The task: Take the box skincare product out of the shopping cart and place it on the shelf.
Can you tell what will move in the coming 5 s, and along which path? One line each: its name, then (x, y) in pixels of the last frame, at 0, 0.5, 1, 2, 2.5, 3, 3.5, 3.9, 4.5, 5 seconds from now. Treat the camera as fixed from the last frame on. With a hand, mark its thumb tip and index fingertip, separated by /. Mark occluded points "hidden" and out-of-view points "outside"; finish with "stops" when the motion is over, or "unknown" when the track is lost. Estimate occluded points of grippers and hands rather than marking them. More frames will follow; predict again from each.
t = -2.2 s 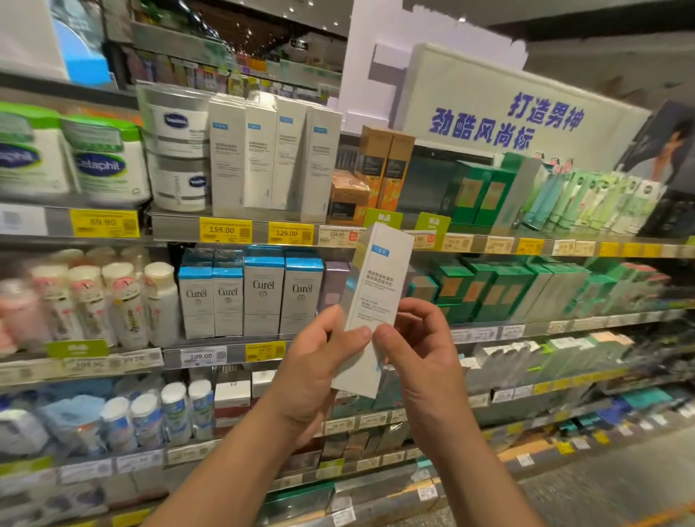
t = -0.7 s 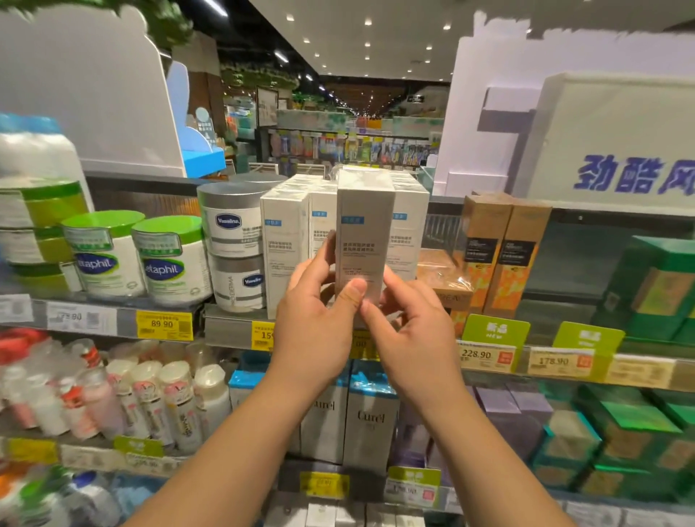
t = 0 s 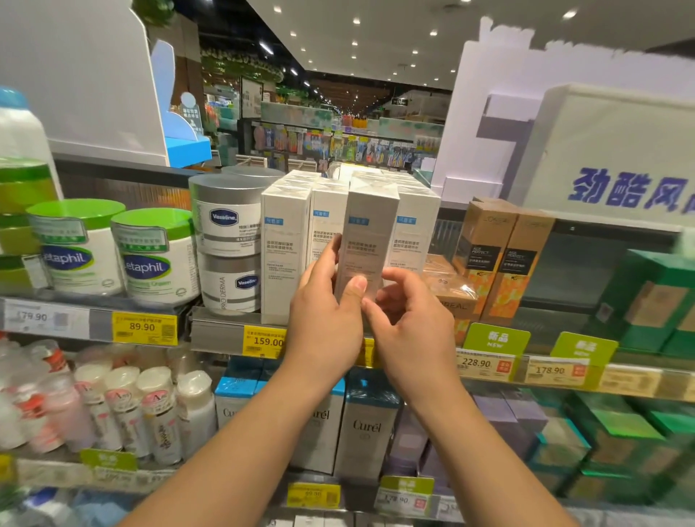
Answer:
slim white skincare box with blue logo: (366, 248) (371, 256) (368, 263) (362, 261) (353, 261) (337, 259) (330, 260) (329, 259) (329, 259) hidden
left hand: (356, 274)/(345, 231) (361, 281)/(348, 240) (365, 298)/(338, 241) (351, 300)/(331, 239) (349, 316)/(326, 252) (334, 326)/(315, 274) (325, 334)/(307, 281) (323, 346)/(325, 302) outside/(500, 508) unknown
right hand: (362, 297)/(374, 270) (373, 303)/(378, 285) (386, 312)/(414, 274) (376, 314)/(378, 282) (363, 316)/(364, 282) (341, 320)/(344, 287) (332, 333)/(340, 289) (351, 347)/(351, 311) outside unknown

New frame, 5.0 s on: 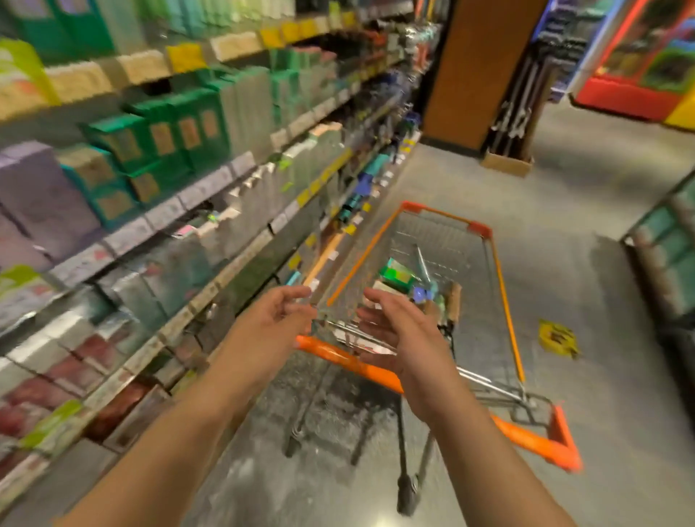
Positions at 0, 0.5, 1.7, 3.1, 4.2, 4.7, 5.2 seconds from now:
tall white skincare box with blue logo: hidden hidden hidden hidden (424, 234) (374, 181) (179, 138)
left hand: (308, 314)/(312, 298) (394, 316)/(399, 303) (384, 290)/(380, 292) (370, 292)/(373, 294) (432, 251)/(427, 227) (390, 146)/(373, 152) (136, 74)/(165, 94)
right hand: (381, 297)/(362, 293) (474, 324)/(457, 319) (386, 315)/(383, 317) (357, 332)/(367, 338) (423, 221)/(429, 199) (401, 152)/(381, 153) (182, 163)/(178, 148)

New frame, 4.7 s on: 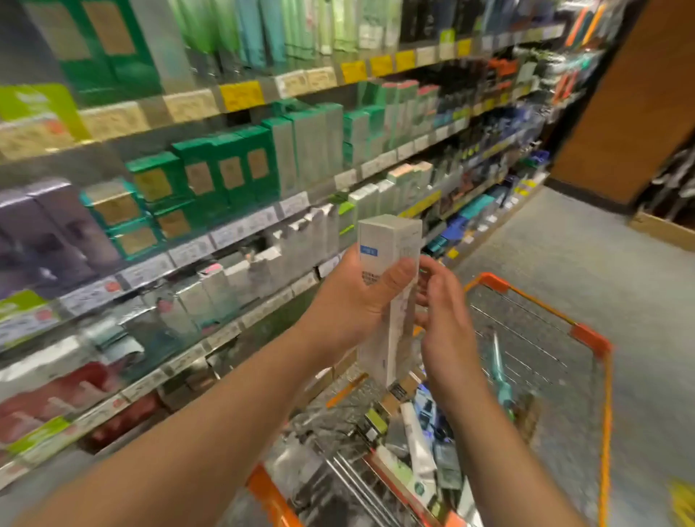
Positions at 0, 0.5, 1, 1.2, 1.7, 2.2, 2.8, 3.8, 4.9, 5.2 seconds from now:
tall white skincare box with blue logo: (388, 299) (92, 226) outside outside outside outside outside outside outside outside
left hand: (415, 261)/(403, 252) (21, 152)/(86, 170) outside outside outside outside outside outside outside outside
right hand: (435, 270)/(417, 254) (75, 264)/(115, 229) outside outside outside outside outside outside outside outside

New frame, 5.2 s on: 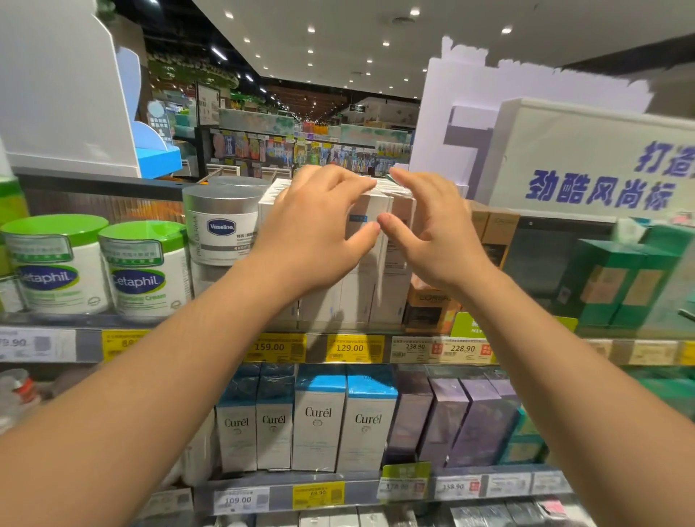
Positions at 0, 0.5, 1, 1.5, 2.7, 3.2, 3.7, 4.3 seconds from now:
left hand: (378, 219)/(370, 178) (387, 259)/(387, 226) (544, 435)/(541, 388) unknown
right hand: (381, 210)/(390, 170) (427, 279)/(434, 235) (580, 471)/(580, 410) unknown

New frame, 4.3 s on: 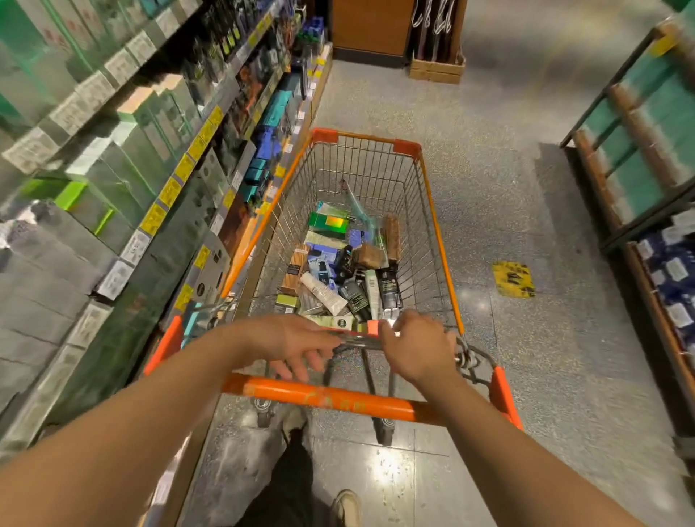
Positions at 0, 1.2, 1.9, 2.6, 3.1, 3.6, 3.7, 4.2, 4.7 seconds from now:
small bronze L'Oreal box: (368, 256) (368, 256) (368, 263) (322, 219) (252, 166) outside outside hidden hidden
wire shopping cart with orange trim: (347, 272) (349, 244) (349, 244) (349, 244) (349, 244) (349, 244) (349, 244) hidden hidden
left hand: (340, 338)/(331, 356) (340, 245)/(343, 256) (327, 256)/(332, 261) (322, 198)/(308, 204) (283, 158)/(231, 129) outside outside unknown
right hand: (382, 320)/(396, 330) (367, 257)/(384, 253) (360, 253)/(375, 246) (331, 187)/(334, 172) (227, 103)/(225, 88) outside outside unknown

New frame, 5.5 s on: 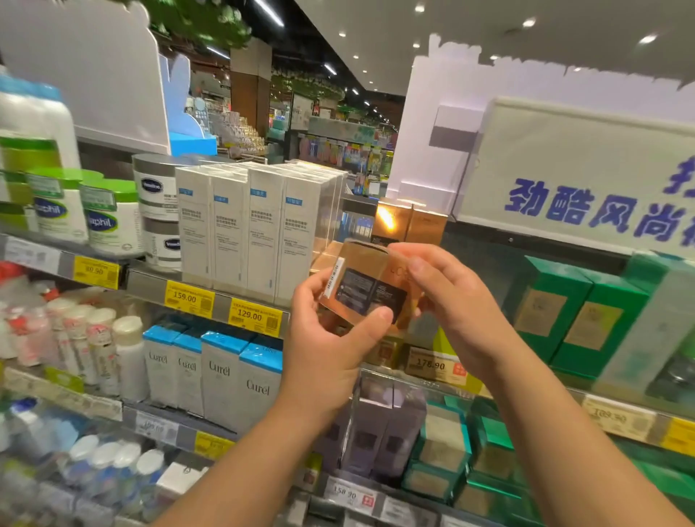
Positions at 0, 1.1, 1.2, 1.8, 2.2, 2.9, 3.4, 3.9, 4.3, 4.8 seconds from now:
small bronze L'Oreal box: (367, 286) (356, 264) (351, 257) (339, 248) (337, 244) (341, 244) (339, 242) (339, 242) (339, 242) hidden
left hand: (392, 320)/(348, 274) (330, 281)/(333, 282) (334, 287)/(331, 283) (322, 280)/(334, 289) (320, 270)/(331, 288) (323, 262)/(320, 286) (323, 265)/(319, 294) (331, 285)/(347, 313) (411, 347)/(430, 387) outside
right hand: (405, 254)/(386, 249) (345, 243)/(357, 220) (344, 233)/(353, 213) (336, 228)/(338, 200) (342, 264)/(365, 204) (345, 274)/(372, 219) (349, 271)/(368, 238) (390, 288)/(387, 279) (467, 377)/(460, 369) unknown

